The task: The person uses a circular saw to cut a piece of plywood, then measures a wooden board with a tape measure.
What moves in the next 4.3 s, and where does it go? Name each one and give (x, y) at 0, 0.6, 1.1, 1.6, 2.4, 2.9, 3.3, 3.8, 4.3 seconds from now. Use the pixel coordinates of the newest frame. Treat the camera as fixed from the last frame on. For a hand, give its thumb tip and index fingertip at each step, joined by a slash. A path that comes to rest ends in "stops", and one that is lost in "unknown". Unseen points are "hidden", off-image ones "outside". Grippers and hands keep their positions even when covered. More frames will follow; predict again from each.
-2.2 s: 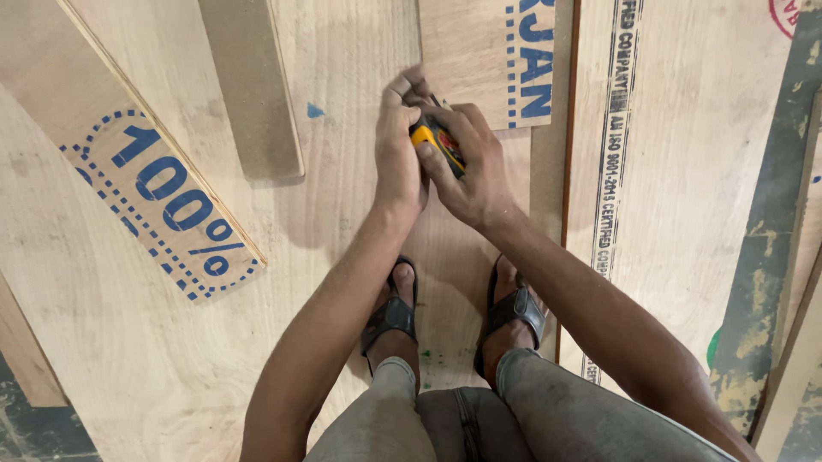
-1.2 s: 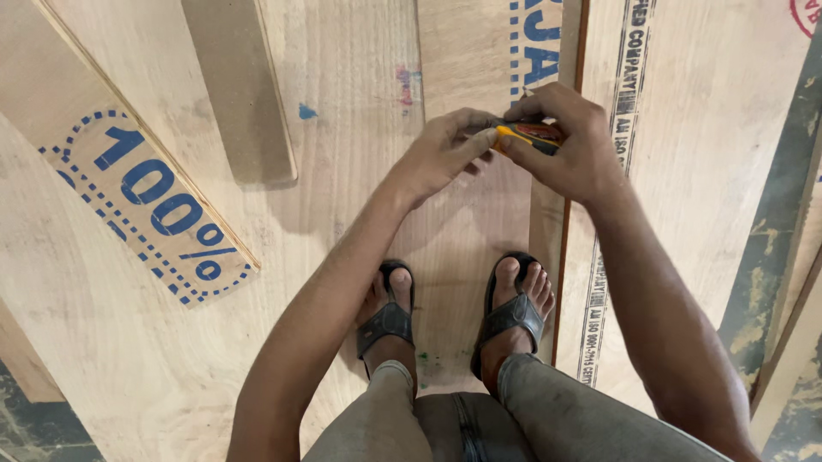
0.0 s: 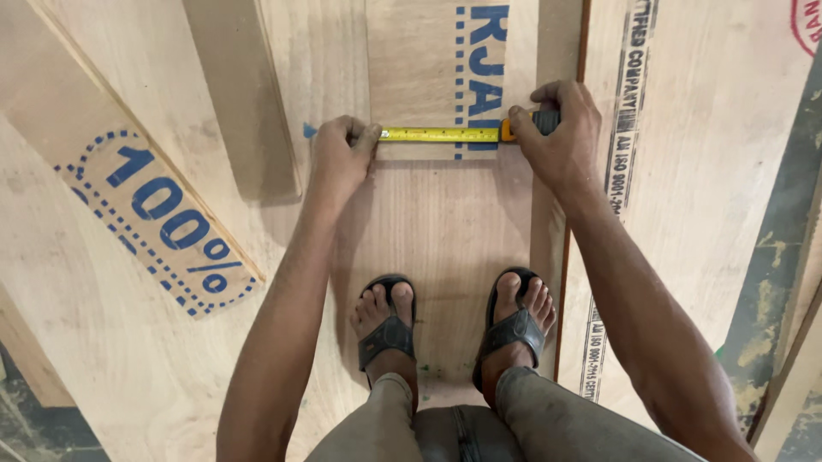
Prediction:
yellow and black tape measure: (529, 124) (522, 205) (520, 199) (525, 196) (524, 187) stops
plywood strip printed GURJAN: (437, 74) (424, 143) (421, 171) stops
left hand: (376, 126)/(369, 147) (379, 211)/(377, 225) (379, 217)/(375, 229) stops
right hand: (516, 115)/(538, 102) (509, 190)/(525, 177) (512, 182)/(532, 176) (528, 169)/(547, 165) (477, 216)/(473, 206) (474, 219)/(475, 208) (474, 221)/(479, 215) stops

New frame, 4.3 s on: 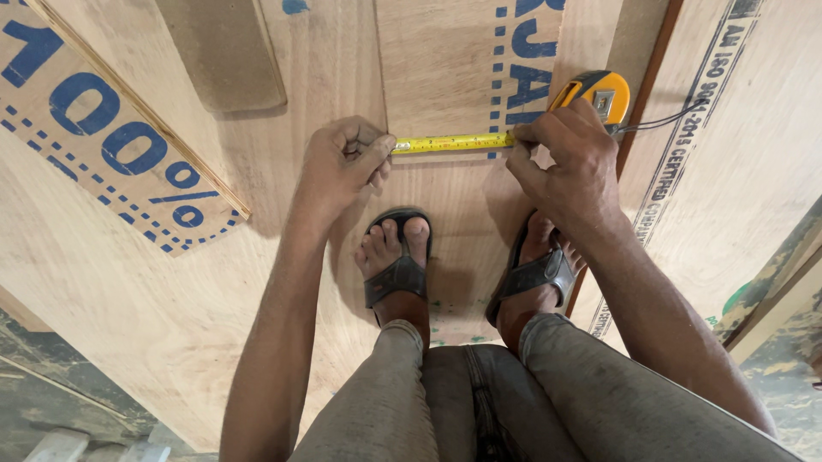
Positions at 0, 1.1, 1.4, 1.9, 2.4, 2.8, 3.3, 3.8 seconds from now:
yellow and black tape measure: (593, 99) (593, 100) (593, 99) (593, 101) (593, 100) (576, 107) (577, 116) (579, 114)
right hand: (514, 148)/(527, 142) (516, 146)/(526, 139) (520, 138)/(527, 134) (520, 136)/(525, 130) (523, 129)/(528, 126) (586, 108)/(584, 108) (561, 157)/(585, 69) (562, 150)/(590, 69)

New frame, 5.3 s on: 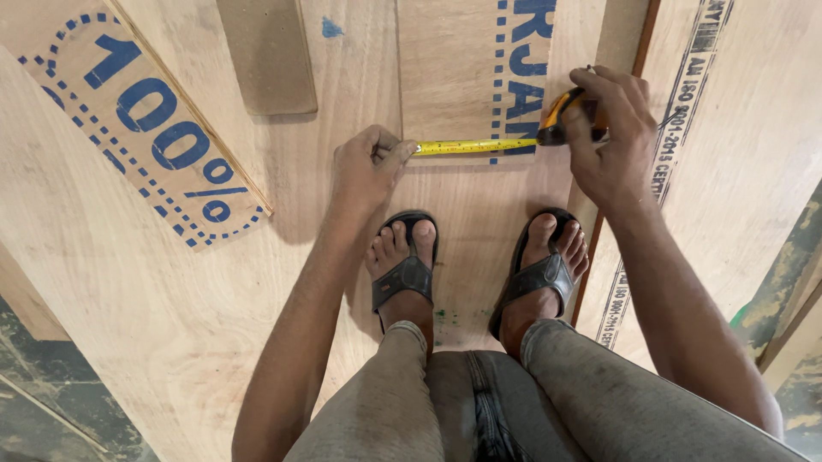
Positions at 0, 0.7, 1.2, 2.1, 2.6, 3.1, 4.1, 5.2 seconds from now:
yellow and black tape measure: (568, 118) (537, 136) (542, 136) (566, 102) (565, 101) (566, 102) (563, 103) (556, 119)
right hand: (562, 120)/(578, 82) (543, 125)/(543, 90) (548, 114)/(544, 88) (466, 139)/(469, 130) (465, 146)/(471, 137) (465, 149)/(471, 140) (462, 146)/(470, 140) (591, 97)/(579, 96)

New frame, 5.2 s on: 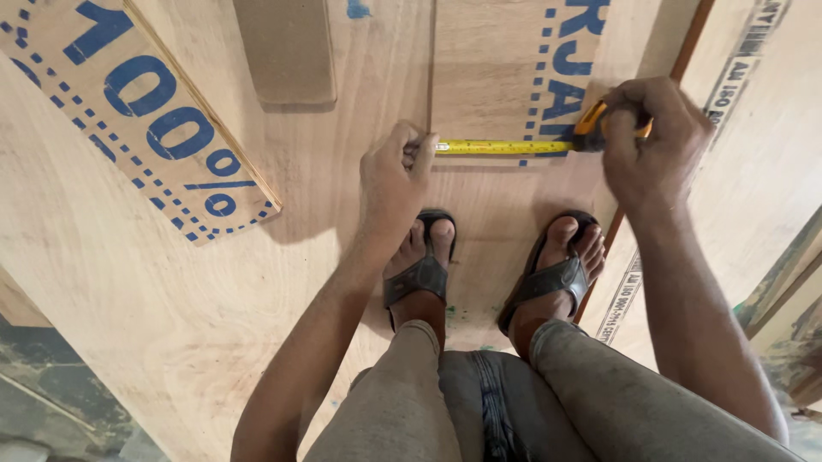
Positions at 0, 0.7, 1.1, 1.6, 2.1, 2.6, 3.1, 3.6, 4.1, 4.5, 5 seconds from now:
yellow and black tape measure: (601, 126) (607, 129) (611, 125) hidden hidden hidden outside (632, 119) (624, 127) (610, 131) (611, 132)
right hand: (636, 102)/(623, 100) (602, 160)/(619, 92) (607, 156)/(632, 93) unknown

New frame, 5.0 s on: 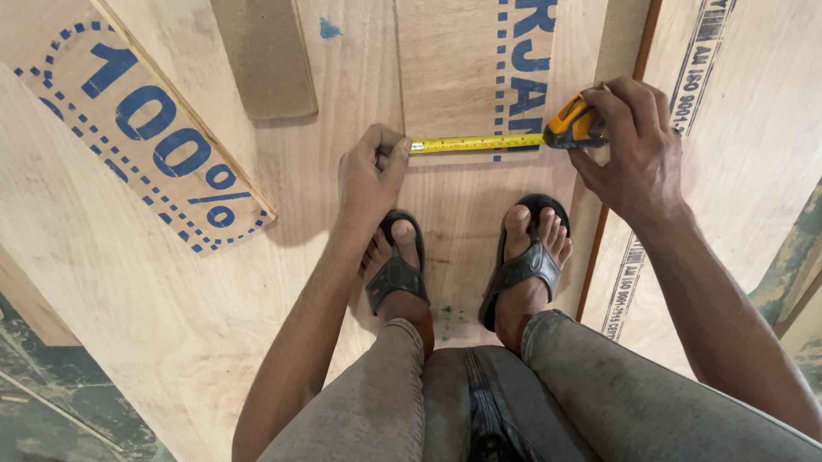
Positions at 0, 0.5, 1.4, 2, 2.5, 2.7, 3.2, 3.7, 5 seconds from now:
yellow and black tape measure: (573, 123) (572, 122) (574, 119) (563, 112) (553, 127) (552, 127) (550, 126) (553, 117) (552, 118)
right hand: (571, 144)/(593, 95) (570, 144)/(591, 92) (571, 143)/(591, 89) (554, 111)/(558, 79) (552, 106)/(543, 93) (551, 107)/(545, 97) (550, 109)/(541, 96) (576, 108)/(558, 84) (569, 116)/(553, 87)

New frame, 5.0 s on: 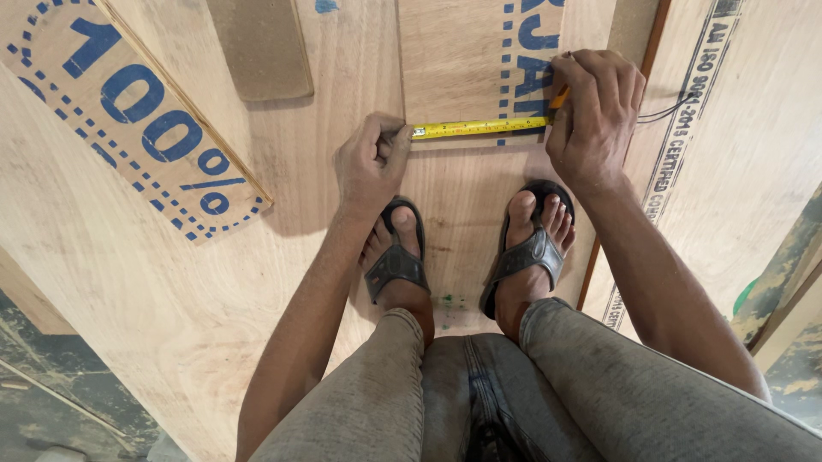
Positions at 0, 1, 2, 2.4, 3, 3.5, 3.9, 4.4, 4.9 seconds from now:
yellow and black tape measure: (560, 99) (560, 99) (559, 102) (559, 102) (559, 101) (559, 102) (559, 103) (563, 96) (588, 91)
right hand: (577, 98)/(562, 67) (578, 98)/(559, 63) (581, 96)/(562, 68) (581, 97)/(562, 68) (581, 99)/(561, 68) (583, 99)/(561, 67) (583, 99)/(560, 65) (577, 90)/(563, 63) (467, 113)/(464, 98)

